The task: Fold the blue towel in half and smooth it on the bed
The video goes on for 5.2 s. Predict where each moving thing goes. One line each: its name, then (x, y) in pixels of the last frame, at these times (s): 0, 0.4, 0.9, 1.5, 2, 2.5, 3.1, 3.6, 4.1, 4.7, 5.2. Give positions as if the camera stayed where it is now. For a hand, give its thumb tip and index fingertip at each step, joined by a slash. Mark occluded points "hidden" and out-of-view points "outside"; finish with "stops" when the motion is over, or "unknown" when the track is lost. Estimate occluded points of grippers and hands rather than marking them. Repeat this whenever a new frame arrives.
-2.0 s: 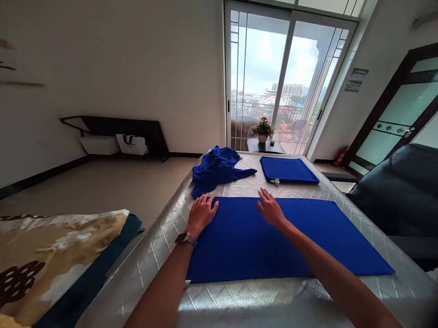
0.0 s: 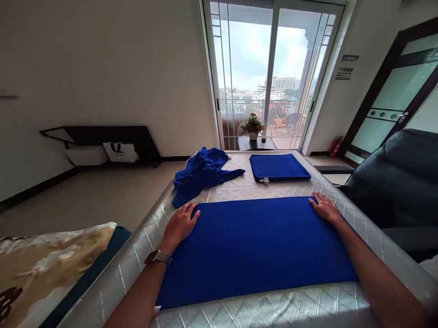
left hand: (198, 212)/(197, 205) (198, 211)/(197, 205) (198, 213)/(197, 205) (203, 214)/(202, 205) (208, 216)/(206, 205) (209, 215)/(207, 205) (205, 213)/(203, 204) (200, 213)/(198, 203) stops

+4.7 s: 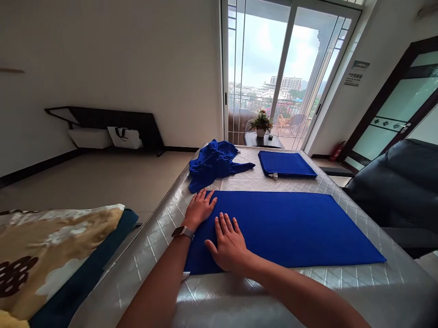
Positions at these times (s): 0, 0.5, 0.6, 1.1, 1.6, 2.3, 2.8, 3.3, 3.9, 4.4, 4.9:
right hand: (205, 240)/(216, 217) (280, 230)/(284, 215) (296, 229)/(300, 215) (343, 227)/(349, 219) (342, 227)/(349, 219) (273, 213)/(274, 201) (230, 209)/(235, 196) (280, 202)/(283, 193) (318, 198)/(322, 192) (319, 199)/(323, 193) (300, 197)/(300, 191)

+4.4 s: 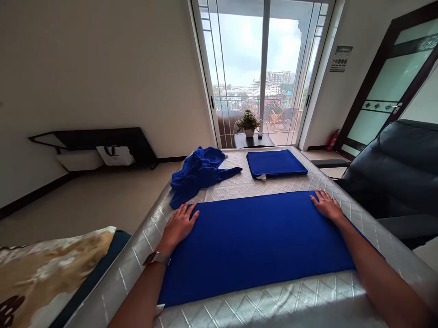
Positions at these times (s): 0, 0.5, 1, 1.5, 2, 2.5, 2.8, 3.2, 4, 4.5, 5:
right hand: (311, 197)/(316, 189) (290, 198)/(291, 192) unknown

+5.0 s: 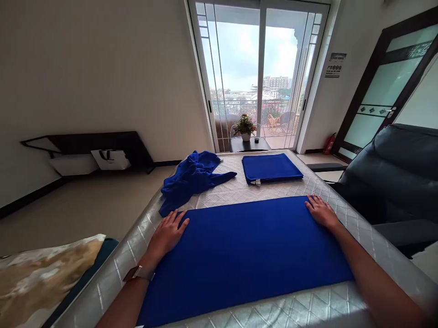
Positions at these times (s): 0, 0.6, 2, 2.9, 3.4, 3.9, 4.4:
right hand: (306, 203)/(308, 195) (309, 204)/(310, 195) (304, 215)/(312, 205) (309, 214)/(319, 204) (182, 277)/(200, 241) (224, 269)/(233, 240) (315, 237)/(320, 222)

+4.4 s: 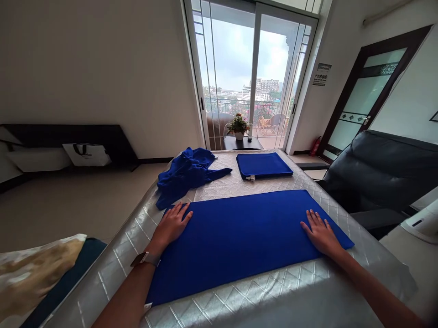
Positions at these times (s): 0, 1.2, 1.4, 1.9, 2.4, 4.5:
left hand: (191, 213)/(188, 204) (188, 212)/(184, 204) (187, 213)/(183, 205) (186, 213)/(183, 205) (186, 213)/(182, 205) (175, 211)/(177, 205)
right hand: (303, 224)/(307, 212) (274, 212)/(276, 202) (226, 216)/(228, 205) (224, 213)/(229, 201) (287, 198)/(291, 191) (294, 187)/(296, 185)

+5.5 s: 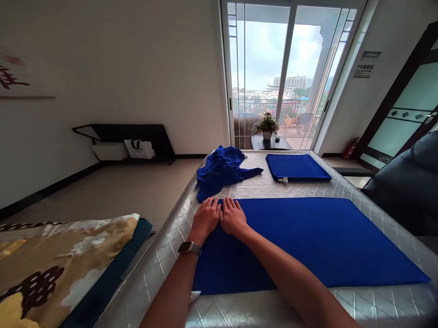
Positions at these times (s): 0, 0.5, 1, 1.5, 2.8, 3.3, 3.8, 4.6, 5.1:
right hand: (221, 212)/(224, 200) (222, 211)/(223, 199) (220, 210)/(222, 200) (229, 212)/(233, 201) (301, 202)/(301, 194) (327, 200)/(330, 194) (335, 200)/(337, 194) (312, 200)/(313, 190) (213, 243)/(220, 220)

